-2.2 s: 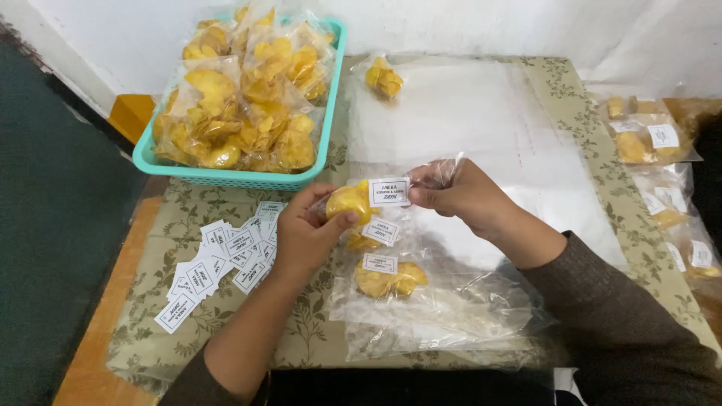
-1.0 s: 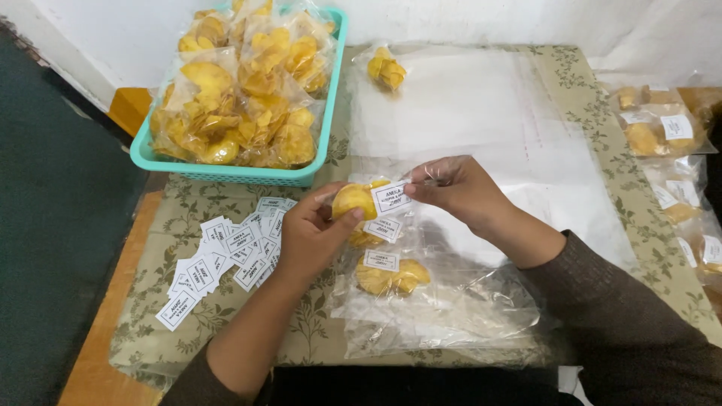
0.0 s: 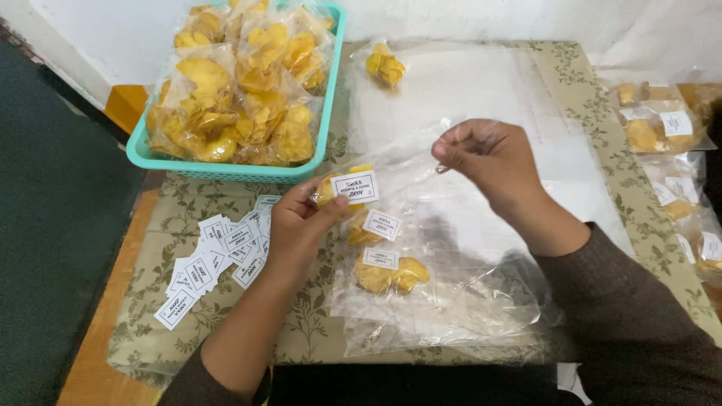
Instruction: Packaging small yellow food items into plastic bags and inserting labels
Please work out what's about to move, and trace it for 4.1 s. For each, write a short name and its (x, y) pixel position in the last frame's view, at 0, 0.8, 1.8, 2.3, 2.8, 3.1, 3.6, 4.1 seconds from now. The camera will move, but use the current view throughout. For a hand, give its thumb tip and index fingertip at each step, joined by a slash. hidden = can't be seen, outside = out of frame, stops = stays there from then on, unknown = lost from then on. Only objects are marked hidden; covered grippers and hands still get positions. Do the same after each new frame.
small clear bag of yellow chips: (354, 186) (347, 182) (352, 182) (372, 236) (370, 239) (374, 230) (396, 224) (538, 205)
white printed paper label: (355, 187) (341, 179) (349, 184) (373, 243) (369, 249) (376, 236) (399, 215) (551, 197)
left hand: (347, 201)/(336, 180) (325, 193)/(328, 176) (345, 212)/(330, 173) (370, 219)/(376, 218) (368, 220)/(378, 215) (366, 227)/(367, 196) (383, 227)/(381, 200) (511, 186)/(496, 147)
right hand: (431, 152)/(437, 144) (519, 151)/(498, 104) (461, 155)/(450, 111) (403, 200)/(395, 201) (387, 241)/(388, 173) (396, 209)/(373, 211) (427, 213)/(405, 169) (591, 197)/(573, 180)

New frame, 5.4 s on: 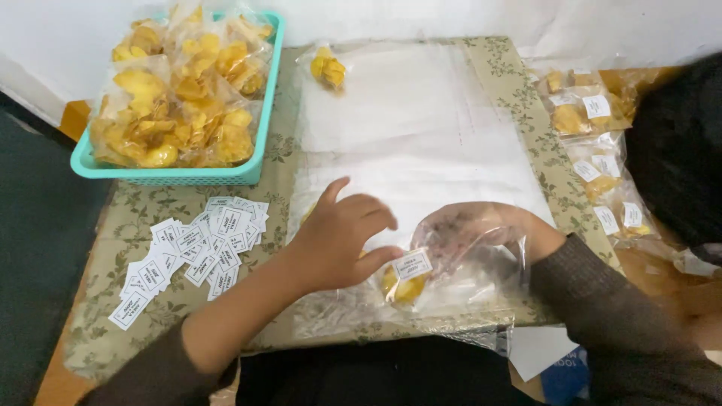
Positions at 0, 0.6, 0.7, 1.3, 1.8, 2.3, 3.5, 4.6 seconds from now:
small clear bag of yellow chips: (405, 279) (374, 302) (375, 301) (383, 295) (365, 286) (361, 300) hidden (348, 290)
white printed paper label: (412, 265) (376, 290) (377, 289) (384, 281) (367, 272) (361, 296) hidden (345, 278)
large clear plastic bag: (415, 268) (416, 268) (416, 268) (415, 265) (413, 266) (411, 265) (406, 251) (393, 251)
left hand: (401, 258)/(396, 226) (378, 320)/(368, 248) (380, 319)/(369, 247) (383, 296)/(363, 239) (397, 300)/(364, 240) (392, 297)/(365, 239) (386, 277)/(363, 231) (363, 292)/(364, 232)
right hand: (434, 252)/(410, 244) (404, 279)/(390, 282) (400, 283)/(389, 290) (405, 254)/(395, 278) (388, 269)/(365, 264) (404, 278)/(377, 279) (387, 258)/(368, 254) (531, 123)/(486, 116)

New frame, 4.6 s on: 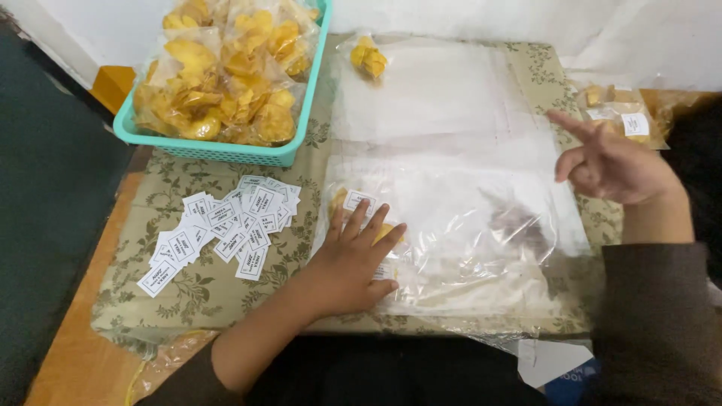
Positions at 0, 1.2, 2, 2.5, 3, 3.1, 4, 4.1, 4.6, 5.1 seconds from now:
small clear bag of yellow chips: (368, 58) (380, 58) (332, 187) (343, 182) (347, 202) (362, 228) (369, 233) (367, 228) (367, 209) (368, 208)
white printed paper label: hidden hidden hidden hidden hidden hidden (332, 159) (372, 126) (426, 122) (407, 164)
left hand: (396, 287)/(402, 227) (375, 204)/(366, 171) (365, 215)/(354, 182) (333, 207)/(329, 170) (362, 217)/(340, 188) (376, 245)/(353, 202) (373, 251)/(387, 215) (372, 246)/(382, 214) (367, 241)/(371, 206) (368, 239)/(371, 205)
right hand: (594, 135)/(541, 124) (379, 62)/(382, 65) (373, 181)/(368, 182) (434, 112)/(440, 122) (421, 46)/(403, 77) (380, 99)/(369, 120) (355, 160)/(346, 144) (400, 129)/(389, 114) (445, 114)/(435, 102) (421, 159)/(420, 173)

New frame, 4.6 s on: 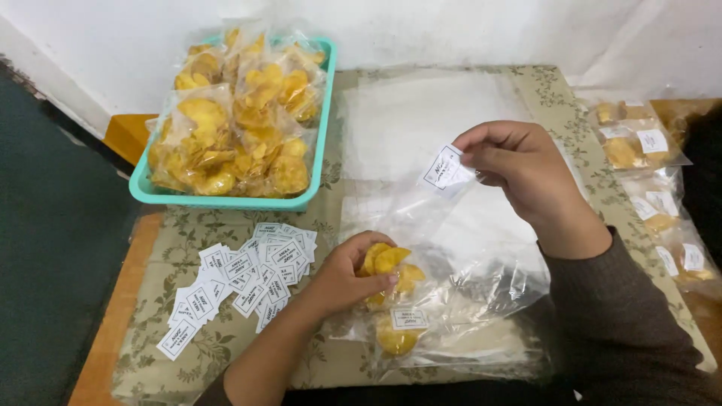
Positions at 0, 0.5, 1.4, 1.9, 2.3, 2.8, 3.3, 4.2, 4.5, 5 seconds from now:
small clear bag of yellow chips: (389, 257) (390, 256) (379, 242) (373, 238) (374, 241) (379, 247) (366, 247) (374, 271) (376, 263) (425, 262)
white printed paper label: (444, 168) (427, 209) (408, 205) (401, 212) (393, 219) (387, 233) (363, 225) (366, 263) (381, 250) (441, 245)
left hand: (391, 287)/(391, 248) (392, 287)/(391, 249) (369, 247)/(373, 225) (362, 241)/(365, 220) (379, 263)/(374, 225) (382, 261)/(380, 227) (354, 236)/(370, 228) (359, 241)/(368, 243) (371, 259)/(341, 217) (426, 283)/(425, 237)
right hand: (464, 160)/(453, 148) (442, 204)/(441, 217) (426, 207)/(413, 196) (410, 207)/(404, 209) (410, 204)/(400, 202) (413, 218)/(409, 211) (473, 160)/(474, 127) (385, 269)/(386, 214) (401, 233)/(385, 224) (445, 261)/(425, 231)

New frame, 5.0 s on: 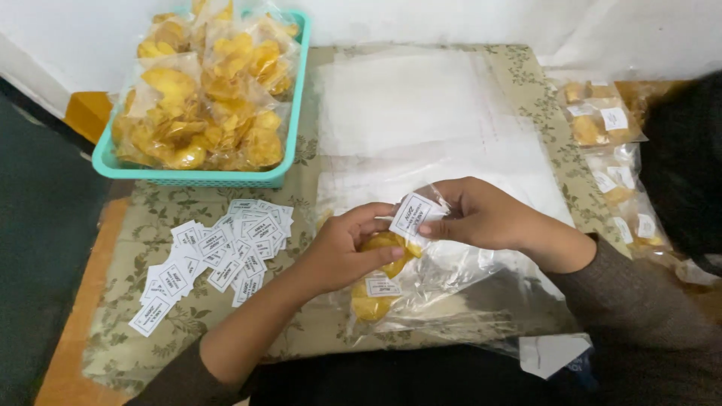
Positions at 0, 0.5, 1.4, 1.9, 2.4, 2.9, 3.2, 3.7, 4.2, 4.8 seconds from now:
small clear bag of yellow chips: (400, 237) (636, 137) (475, 234) (445, 206) (421, 200) stops
small clear bag of yellow chips: (229, 62) (229, 62) (229, 62) (229, 62) (229, 62) (229, 62) (241, 69) (275, 55) (381, 176) (412, 204)
white printed paper label: (415, 218) (668, 139) (512, 183) (453, 199) (439, 188) stops
large clear plastic bag: (429, 268) (429, 268) (446, 263) (447, 262) (451, 255) (436, 261) stops
left hand: (400, 253)/(399, 210) (498, 164)/(504, 162) (558, 195)/(554, 188) (455, 228)/(457, 186) (435, 246)/(443, 209) (434, 247)/(441, 205) (435, 248)/(437, 206) (434, 240)/(430, 198) (378, 184)/(386, 144) (395, 228)/(412, 180)
right hand: (417, 231)/(399, 204) (647, 145)/(650, 132) (508, 194)/(500, 190) (468, 209)/(453, 196) (520, 156)/(485, 167) (448, 41)/(428, 64) (241, 97)/(276, 91) (278, 64)/(285, 66) (409, 186)/(402, 179) (439, 193)/(428, 176)

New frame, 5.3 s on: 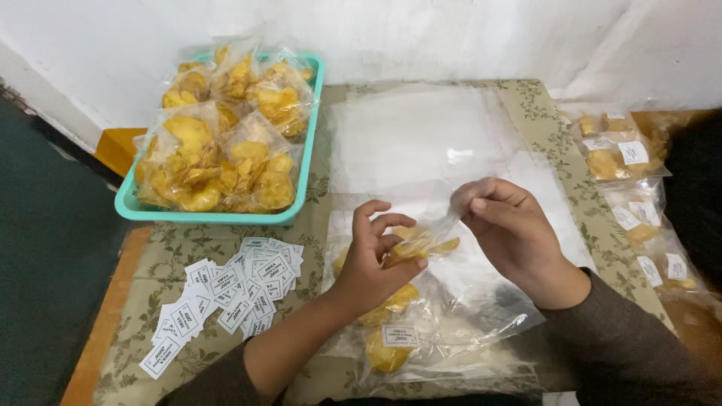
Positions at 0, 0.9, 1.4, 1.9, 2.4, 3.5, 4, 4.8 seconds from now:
small clear bag of yellow chips: (420, 240) (437, 309) (451, 393) (447, 378) (415, 305) (407, 271) (398, 241) (398, 243)
white printed paper label: hidden hidden hidden (286, 244) (489, 192) (441, 235) (428, 225) (425, 221)
left hand: (422, 266)/(393, 214) (437, 339)/(452, 310) (464, 398)/(490, 395) (453, 386)/(483, 377) (420, 307)/(429, 282) (405, 285)/(408, 245) (402, 245)/(396, 229) (399, 230)/(401, 221)
right hand: (472, 203)/(462, 205) (533, 142)/(488, 160) (285, 273)/(296, 260) (294, 249)/(294, 260) (497, 188)/(495, 180) (456, 223)/(442, 223) (435, 225)/(434, 216) (429, 217)/(427, 216)

